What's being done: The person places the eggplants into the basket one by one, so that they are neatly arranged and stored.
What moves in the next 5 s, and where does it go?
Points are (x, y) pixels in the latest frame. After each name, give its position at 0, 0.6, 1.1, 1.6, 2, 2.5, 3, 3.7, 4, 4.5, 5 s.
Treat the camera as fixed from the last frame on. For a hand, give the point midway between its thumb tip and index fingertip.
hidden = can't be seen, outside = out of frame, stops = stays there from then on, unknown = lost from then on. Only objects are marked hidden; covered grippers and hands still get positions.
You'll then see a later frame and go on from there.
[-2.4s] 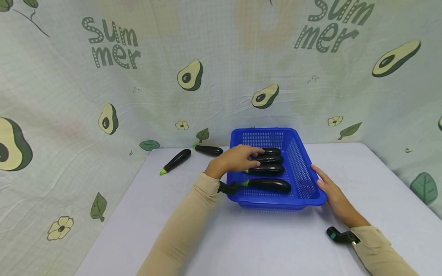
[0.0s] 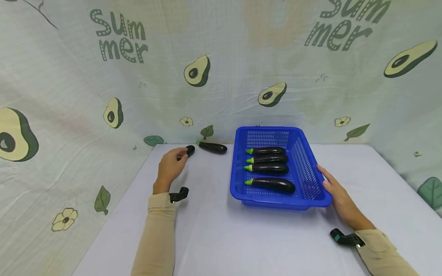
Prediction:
dark purple eggplant with green stem: (182, 156) (181, 156) (181, 156) (182, 156) (182, 156) (184, 156) (184, 148) (184, 148) (185, 149) (189, 149) (195, 148)
left hand: (186, 153) (179, 155) (177, 156) (176, 159) (176, 160) (176, 160) (178, 155) (180, 153) (181, 153) (186, 153) (193, 152)

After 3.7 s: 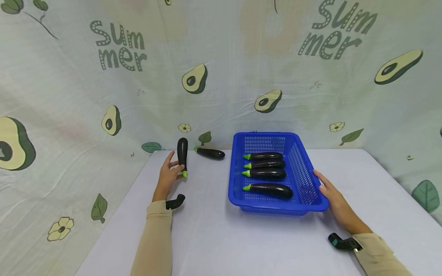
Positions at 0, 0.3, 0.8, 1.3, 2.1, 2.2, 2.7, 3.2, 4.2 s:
dark purple eggplant with green stem: (182, 155) (183, 156) (187, 156) (193, 155) (204, 151) (206, 151) (217, 150) (223, 152) (233, 153)
left hand: (178, 159) (179, 159) (184, 159) (191, 159) (203, 156) (205, 155) (215, 155) (220, 157) (230, 158)

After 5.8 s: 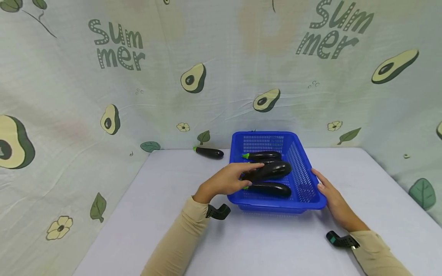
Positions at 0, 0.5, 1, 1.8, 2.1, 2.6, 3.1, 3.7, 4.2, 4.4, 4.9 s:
dark purple eggplant with green stem: (267, 172) (270, 177) (271, 181) (267, 187) stops
left hand: (260, 176) (264, 181) (265, 183) (265, 187) (262, 178) (240, 156) (220, 151) (213, 152) stops

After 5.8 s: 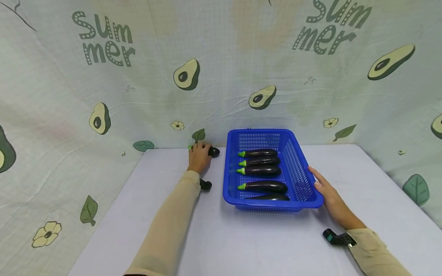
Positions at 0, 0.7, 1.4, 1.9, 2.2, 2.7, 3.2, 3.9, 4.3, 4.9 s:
dark purple eggplant with green stem: (207, 151) (207, 149) (208, 149) (210, 149) (211, 149) (212, 150) (213, 145) (224, 145) (234, 145) (249, 142)
left hand: (212, 152) (211, 148) (212, 147) (214, 146) (216, 147) (216, 146) (215, 143) (228, 143) (238, 143) (252, 142)

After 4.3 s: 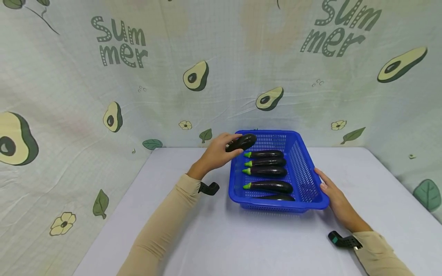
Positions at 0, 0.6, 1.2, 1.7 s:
dark purple eggplant with green stem: (240, 143) (254, 142) (264, 143) (266, 152)
left hand: (244, 143) (258, 142) (268, 145) (271, 153)

